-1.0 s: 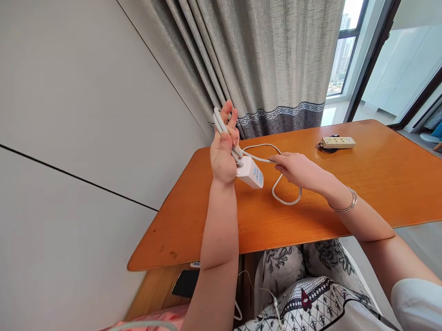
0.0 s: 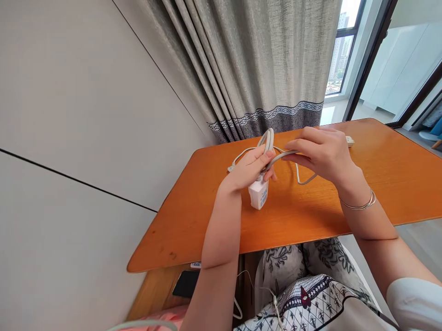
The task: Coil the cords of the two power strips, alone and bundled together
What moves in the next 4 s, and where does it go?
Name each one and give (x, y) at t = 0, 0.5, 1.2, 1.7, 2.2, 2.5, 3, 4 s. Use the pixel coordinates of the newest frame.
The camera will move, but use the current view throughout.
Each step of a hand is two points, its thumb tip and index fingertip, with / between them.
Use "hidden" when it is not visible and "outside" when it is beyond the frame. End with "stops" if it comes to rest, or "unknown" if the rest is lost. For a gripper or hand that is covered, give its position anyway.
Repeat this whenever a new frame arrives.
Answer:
white power strip with blue sockets and white cord: (258, 193) (259, 211) (268, 198) (274, 206) (273, 184) (271, 178) (259, 163) (259, 132)
left hand: (277, 150)/(273, 163) (262, 136)/(264, 160) (271, 135)/(274, 151) (253, 132)/(257, 151) (207, 122)/(228, 140) (208, 119)/(226, 136) (197, 125)/(215, 137) (274, 147)/(264, 147)
right hand: (279, 152)/(285, 153) (285, 133)/(274, 130) (283, 132)/(280, 147) (295, 133)/(288, 138) (265, 166)/(258, 158) (274, 171)/(270, 160) (283, 160)/(279, 159) (286, 169)/(275, 161)

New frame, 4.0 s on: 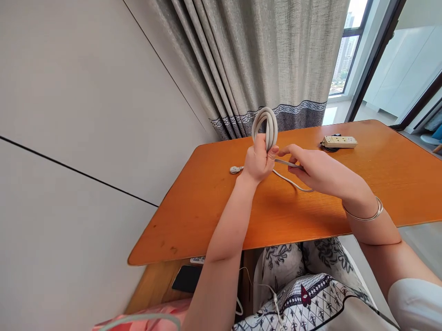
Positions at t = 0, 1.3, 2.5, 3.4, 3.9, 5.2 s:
white power strip with blue sockets and white cord: (264, 129) (280, 190) (261, 127) (283, 202) (282, 195) (279, 187)
left hand: (279, 144)/(269, 144) (215, 121)/(237, 136) (276, 143)/(269, 139) (243, 125)/(261, 146) (241, 123)/(260, 138) (228, 119)/(257, 134)
right hand: (290, 167)/(280, 159) (281, 146)/(271, 141) (285, 172)/(274, 155) (307, 119)/(278, 124) (295, 121)/(283, 132) (297, 122)/(272, 140)

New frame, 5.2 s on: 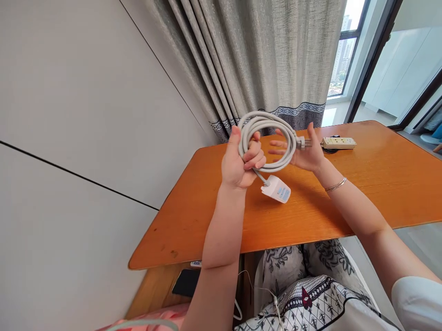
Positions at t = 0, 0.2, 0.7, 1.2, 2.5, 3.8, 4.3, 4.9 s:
white power strip with blue sockets and white cord: (277, 189) (269, 180) (281, 152) (286, 143) (359, 164) stops
left hand: (227, 122)/(256, 137) (187, 116)/(224, 129) (224, 113)/(241, 135) (254, 129)/(268, 142) (303, 178)/(302, 181) (268, 175)/(269, 172) (272, 176)/(269, 171) (272, 176)/(270, 171)
right hand: (295, 124)/(271, 142) (268, 175)/(257, 178) (290, 158)/(287, 138) (292, 130)/(282, 132) (356, 155)/(355, 158) (285, 186)/(283, 175) (288, 189)/(286, 178) (289, 189)/(286, 178)

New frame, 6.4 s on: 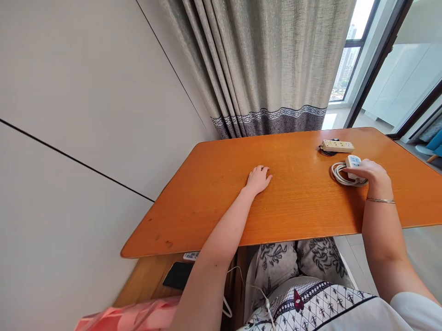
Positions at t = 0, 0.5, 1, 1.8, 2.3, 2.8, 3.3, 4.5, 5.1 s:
white power strip with blue sockets and white cord: (354, 166) (312, 162) (335, 151) (383, 156) (375, 158) (367, 160) stops
cream power strip with black cord: (337, 146) (337, 146) (337, 146) (337, 146) (337, 146) (337, 146) (336, 147) (289, 152) (350, 158)
left hand: (270, 175)/(269, 170) (295, 197)/(298, 176) (262, 158)/(264, 163) (205, 164)/(205, 160) (233, 155)/(231, 150) (263, 166)/(264, 166) (262, 165)/(263, 162) (266, 153)/(277, 152) (249, 161)/(251, 161)
right hand: (341, 171)/(357, 168) (307, 168)/(315, 160) (329, 153)/(333, 152) (367, 153)/(380, 154) (357, 156)/(378, 156) (352, 157)/(372, 155) (335, 151)/(330, 141) (276, 179)/(281, 140) (349, 169)/(348, 151)

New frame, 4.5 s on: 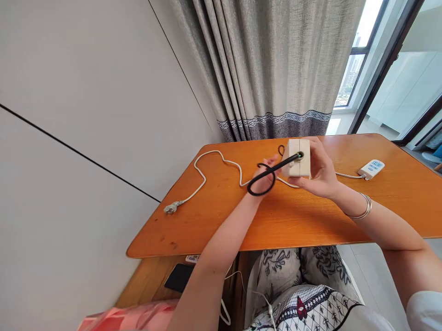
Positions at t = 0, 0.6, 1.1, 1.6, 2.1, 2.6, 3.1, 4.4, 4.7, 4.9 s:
white power strip with blue sockets and white cord: (372, 169) (372, 169) (372, 169) (372, 169) (372, 169) (370, 167) (322, 173) (289, 177) (278, 180) (277, 179)
cream power strip with black cord: (299, 158) (359, 165) (381, 182) (396, 180) (396, 180) (387, 182) (324, 190) (286, 189) (269, 192) (267, 194)
left hand: (272, 157)/(282, 156) (254, 164)/(257, 164) (276, 183)/(278, 181) (289, 186)/(291, 170) (290, 187)/(300, 176) (272, 166)/(256, 144) (279, 185)/(281, 153) (276, 165)/(273, 169) (261, 160)/(258, 168) (262, 163)/(263, 166)
right hand: (284, 184)/(290, 146) (355, 175)/(354, 157) (391, 189)/(377, 179) (347, 183)/(340, 167) (297, 185)/(294, 185) (291, 141)/(293, 151) outside/(301, 44) (397, 24)/(384, 23) (346, 95)/(345, 113) (348, 92)/(352, 100)

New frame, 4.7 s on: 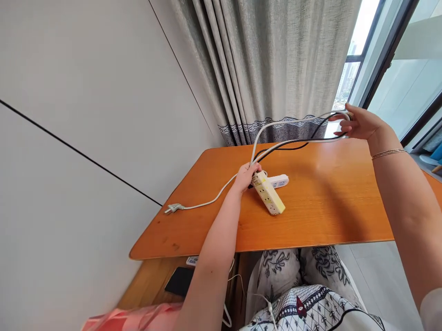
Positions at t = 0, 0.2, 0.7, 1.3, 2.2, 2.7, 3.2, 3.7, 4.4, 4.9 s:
white power strip with blue sockets and white cord: (278, 182) (277, 182) (284, 180) (280, 185) (283, 183) (285, 185) (284, 185) (284, 185) (292, 180) (297, 178)
cream power strip with black cord: (269, 194) (267, 196) (276, 202) (273, 195) (278, 193) (283, 203) (284, 203) (281, 202) (278, 195) (282, 193)
left hand: (261, 163)/(258, 171) (262, 166)/(263, 169) (274, 175)/(269, 178) (259, 165)/(257, 172) (264, 157)/(262, 170) (251, 168)/(272, 180) unknown
right hand: (340, 102)/(340, 118) (342, 99)/(346, 107) (389, 60)/(378, 58) (344, 125)/(348, 126) (324, 177)/(317, 181) (267, 161)/(265, 166) (269, 143)/(266, 142) (278, 172)/(273, 163) (280, 152)/(283, 152) (287, 146)/(292, 138)

